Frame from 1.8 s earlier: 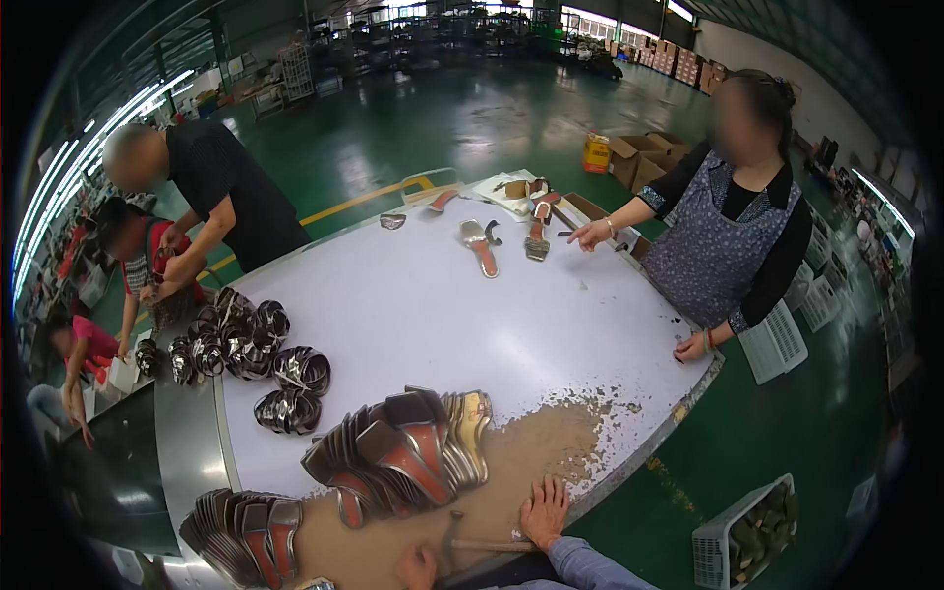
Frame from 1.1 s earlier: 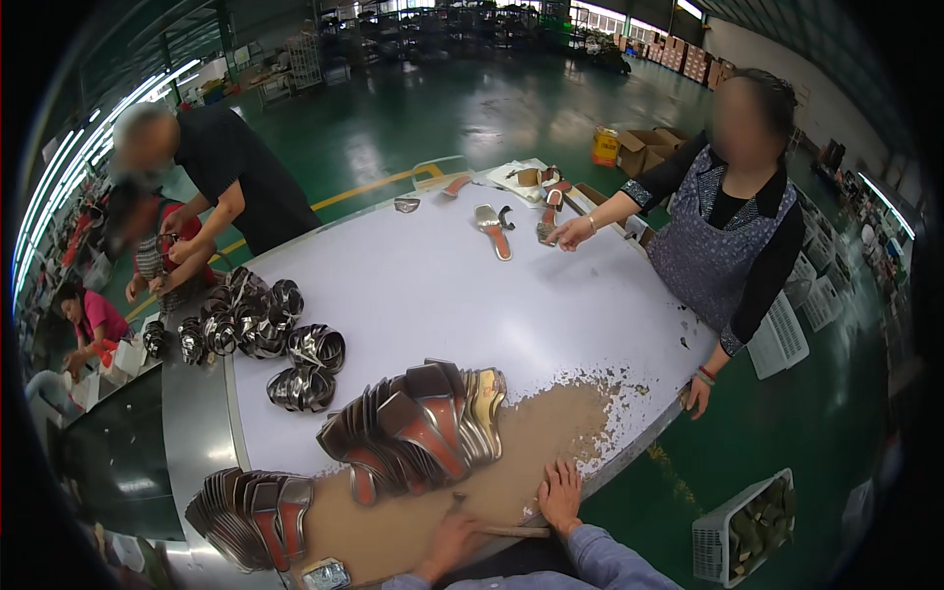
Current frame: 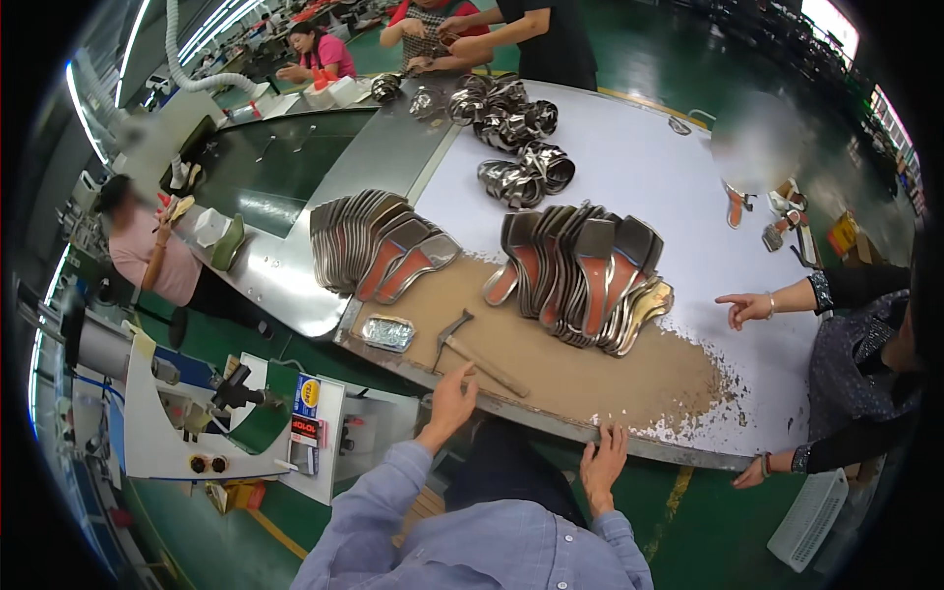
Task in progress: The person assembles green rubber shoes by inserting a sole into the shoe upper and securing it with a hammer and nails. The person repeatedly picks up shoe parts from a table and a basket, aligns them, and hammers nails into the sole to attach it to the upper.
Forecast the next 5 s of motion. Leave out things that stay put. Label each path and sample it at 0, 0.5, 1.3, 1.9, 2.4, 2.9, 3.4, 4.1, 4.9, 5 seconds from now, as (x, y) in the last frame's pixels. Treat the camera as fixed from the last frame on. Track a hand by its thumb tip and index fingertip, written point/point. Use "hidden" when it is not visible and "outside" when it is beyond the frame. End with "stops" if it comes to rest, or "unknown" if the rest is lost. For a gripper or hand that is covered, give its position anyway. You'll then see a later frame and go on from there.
small stack of orange and silver insoles: (512, 261) (512, 261) (493, 261) (478, 262) (469, 257) (458, 269) (465, 278) (451, 285) (443, 261) (443, 261)
orange and silver insole: hidden hidden hidden (510, 287) (513, 255) (483, 263) (496, 268) (469, 284) (460, 261) (460, 261)
left hand: (475, 381)/(472, 363) (490, 323)/(486, 302) (495, 296)/(496, 290) (478, 300)/(489, 297) (469, 289)/(481, 290) (449, 290)/(472, 294) (455, 298)/(479, 303) (462, 308)/(465, 308) (528, 295)/(510, 275) (524, 295)/(507, 279)
right hand: (591, 446)/(604, 427) (596, 439)/(613, 428) (528, 307)/(521, 279) (514, 307)/(521, 281) (512, 301)/(522, 270) (484, 304)/(510, 281) (516, 301)/(537, 295) (481, 325)/(494, 320) (525, 317)/(532, 310) (519, 324)/(524, 321)

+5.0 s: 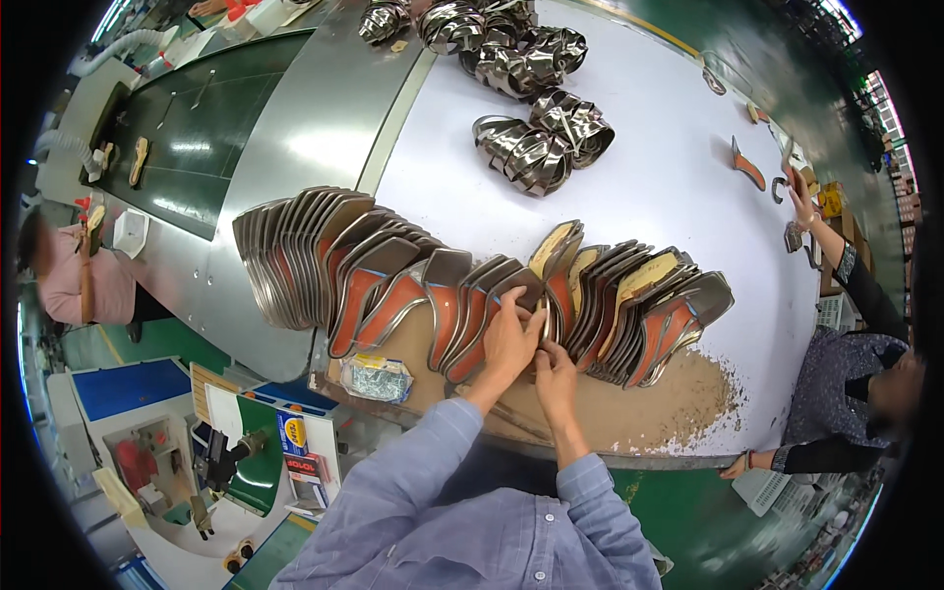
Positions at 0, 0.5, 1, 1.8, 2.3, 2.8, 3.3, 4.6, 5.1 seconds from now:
small stack of orange and silver insoles: (445, 307) (445, 307) (445, 307) (445, 307) (445, 307) (445, 307) (445, 307) (441, 316) (428, 320)
orange and silver insole: (519, 301) (531, 266) (532, 264) (485, 289) (485, 289) (485, 289) (485, 289) hidden hidden
orange and silver insole: (553, 268) (553, 268) (553, 268) (540, 274) (549, 334) (530, 321) (481, 287) hidden hidden
orange and silver insole: hidden hidden hidden hidden hidden (563, 309) (542, 318) (544, 335) (544, 335)
left hand: (545, 318)/(519, 292) (529, 315)/(521, 294) (525, 318)/(522, 297) (545, 317)/(519, 296) (533, 361)/(530, 335) (515, 354)/(526, 329) (506, 368)/(504, 337) (449, 368)/(423, 331) (424, 372)/(390, 337)
right hand: (536, 350)/(540, 339) (527, 347)/(533, 326) (528, 349)/(538, 326) (532, 347)/(543, 340) (518, 406)/(554, 378) (578, 387)/(577, 366) (543, 369)/(559, 345) (475, 345)/(477, 335) (463, 331)/(473, 322)

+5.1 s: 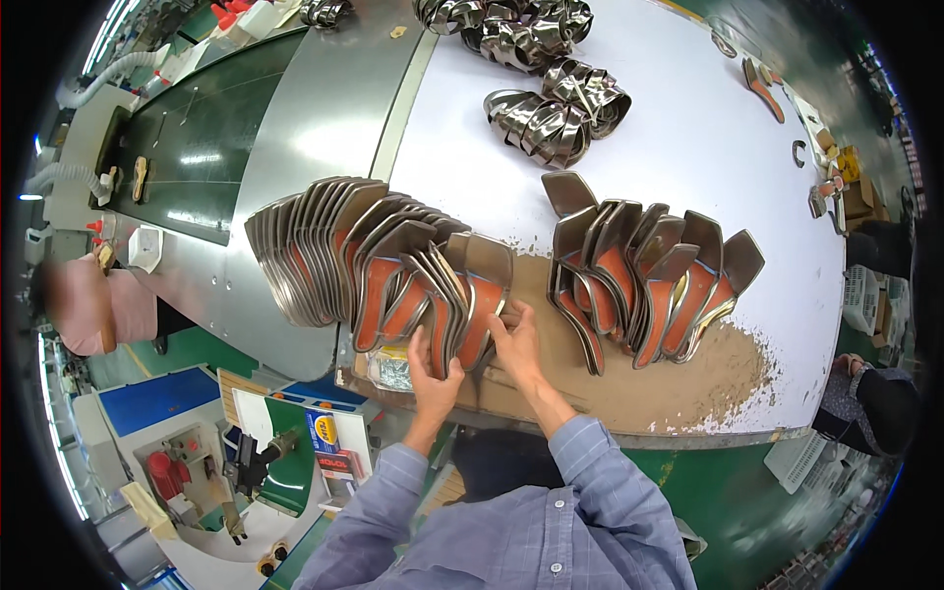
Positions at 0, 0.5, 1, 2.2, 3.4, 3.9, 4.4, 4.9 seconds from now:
white plastic basket: (661, 550) (661, 550) (661, 550) (661, 550) (650, 550) (649, 522) (658, 515) (658, 515)
small stack of orange and silver insoles: (454, 307) (448, 301) (541, 231) hidden hidden hidden hidden hidden
green shoe last: hidden hidden hidden hidden hidden (646, 524) (637, 512) (666, 485)
left hand: (454, 361)/(417, 327) (475, 351)/(429, 321) (557, 286)/(535, 236) (700, 506)/(703, 500) (605, 482)/(600, 485) (660, 469)/(661, 463) (664, 505)/(650, 496) (656, 507)/(649, 502)
right hand: (492, 316)/(501, 306) (475, 317)/(485, 302) (588, 378)/(586, 362) (595, 559)/(591, 555) (616, 544)/(616, 545) (639, 495)/(641, 494) (637, 539)/(653, 540) (626, 544)/(616, 542)

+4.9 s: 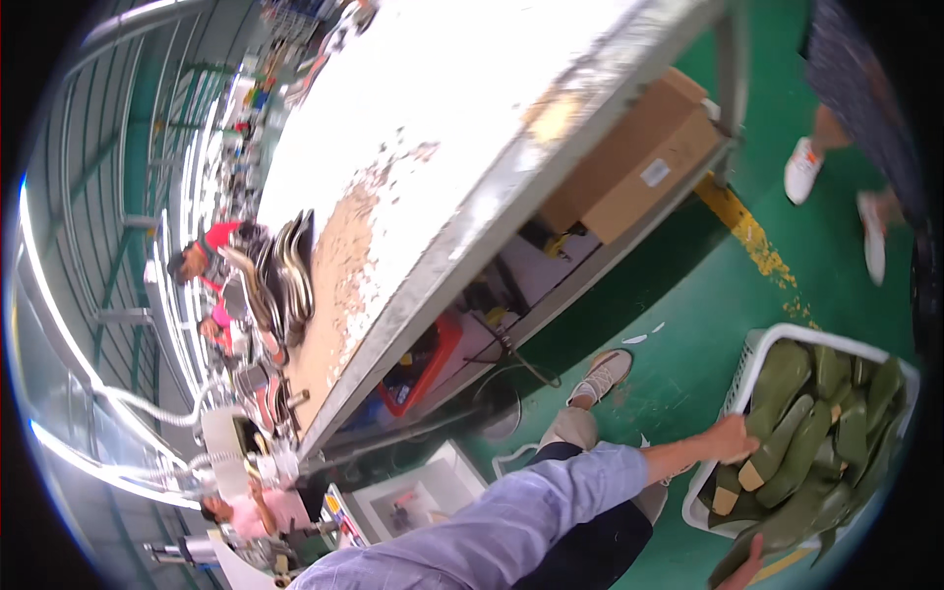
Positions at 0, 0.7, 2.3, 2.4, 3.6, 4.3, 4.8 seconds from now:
green shoe last: (774, 391) (331, 256) (366, 135) (366, 135) hidden hidden hidden
green shoe last: (774, 534) (292, 266) hidden hidden hidden hidden hidden
green shoe last: hidden hidden (804, 443) (804, 444) (421, 360) (341, 293) (282, 235)
green shoe last: hidden hidden hidden hidden (789, 542) (720, 499) (513, 494)
green shoe last: hidden hidden (821, 526) (821, 526) (821, 526) (795, 524) outside
left hand: (751, 456)/(738, 451) (332, 359)/(330, 335) (372, 230)/(360, 199) (625, 370)/(632, 328) (300, 295)/(289, 251) (697, 525)/(709, 515) (458, 431)/(456, 421)
right hand: (756, 537)/(751, 537) (635, 446)/(651, 421) (750, 450)/(781, 449) (764, 455)/(800, 441) (535, 571)/(597, 525) (795, 518)/(799, 519) outside/(623, 559)

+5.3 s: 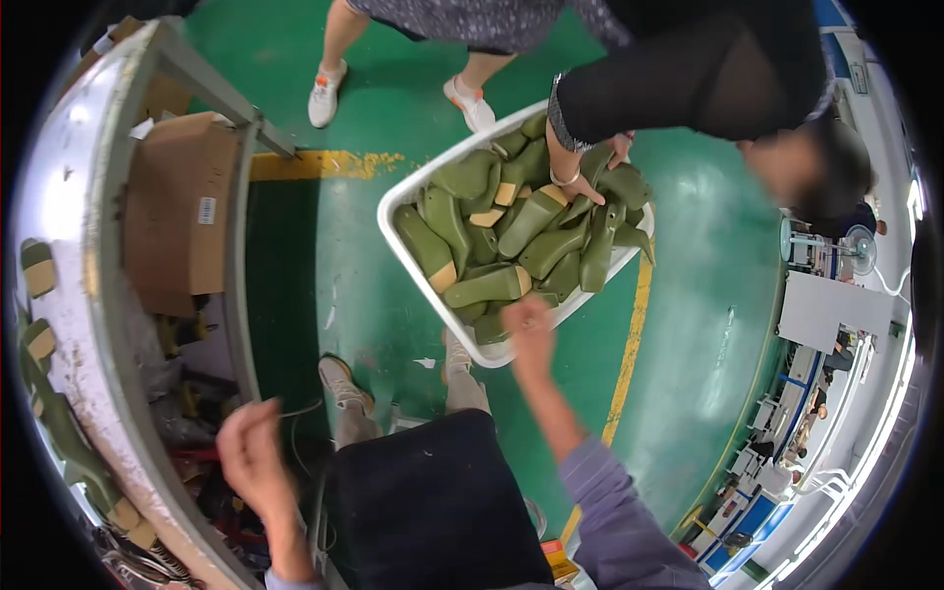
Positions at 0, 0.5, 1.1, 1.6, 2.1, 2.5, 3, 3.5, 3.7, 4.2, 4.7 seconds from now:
bunch of green shoe lasts: (597, 248) (586, 245) (490, 294) (512, 336) hidden (77, 412) hidden hidden hidden hidden hidden
bunch of green shoe lasts: hidden hidden hidden hidden hidden (508, 298) (506, 290) (529, 246) (535, 239) (338, 425) (96, 475)
left hand: (261, 422)/(256, 408) (564, 268)/(561, 230) (495, 286)/(480, 268) (513, 361)/(490, 318) unknown
right hand: (508, 310)/(517, 308) (583, 255)/(596, 248) (524, 283)/(516, 286) (569, 335)/(549, 321) (114, 498)/(109, 469) (513, 324)/(524, 332) (499, 294)/(519, 303) (575, 240)/(554, 233) (577, 227)/(551, 221) (405, 361)/(327, 363) unknown

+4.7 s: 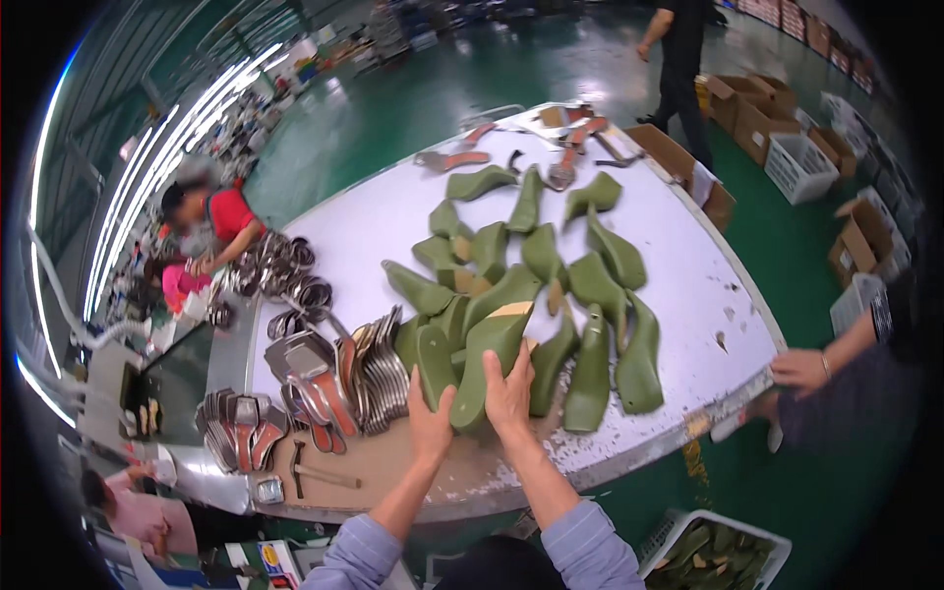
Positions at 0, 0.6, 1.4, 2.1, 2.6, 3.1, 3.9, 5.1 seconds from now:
white plastic basket: (715, 555) (715, 555) (715, 555) (701, 579) (704, 571) (754, 584) outside (782, 478)
bunch of green shoe lasts: (472, 361) (478, 321) stops
left hand: (447, 385)/(415, 363) (392, 367)/(386, 351) (410, 428)/(396, 417) (623, 556)/(641, 545) (620, 560)/(627, 552) outside/(632, 585) outside outside
right hand: (490, 352)/(524, 337) (491, 363)/(516, 342) outside outside (340, 553)/(338, 542) outside unknown

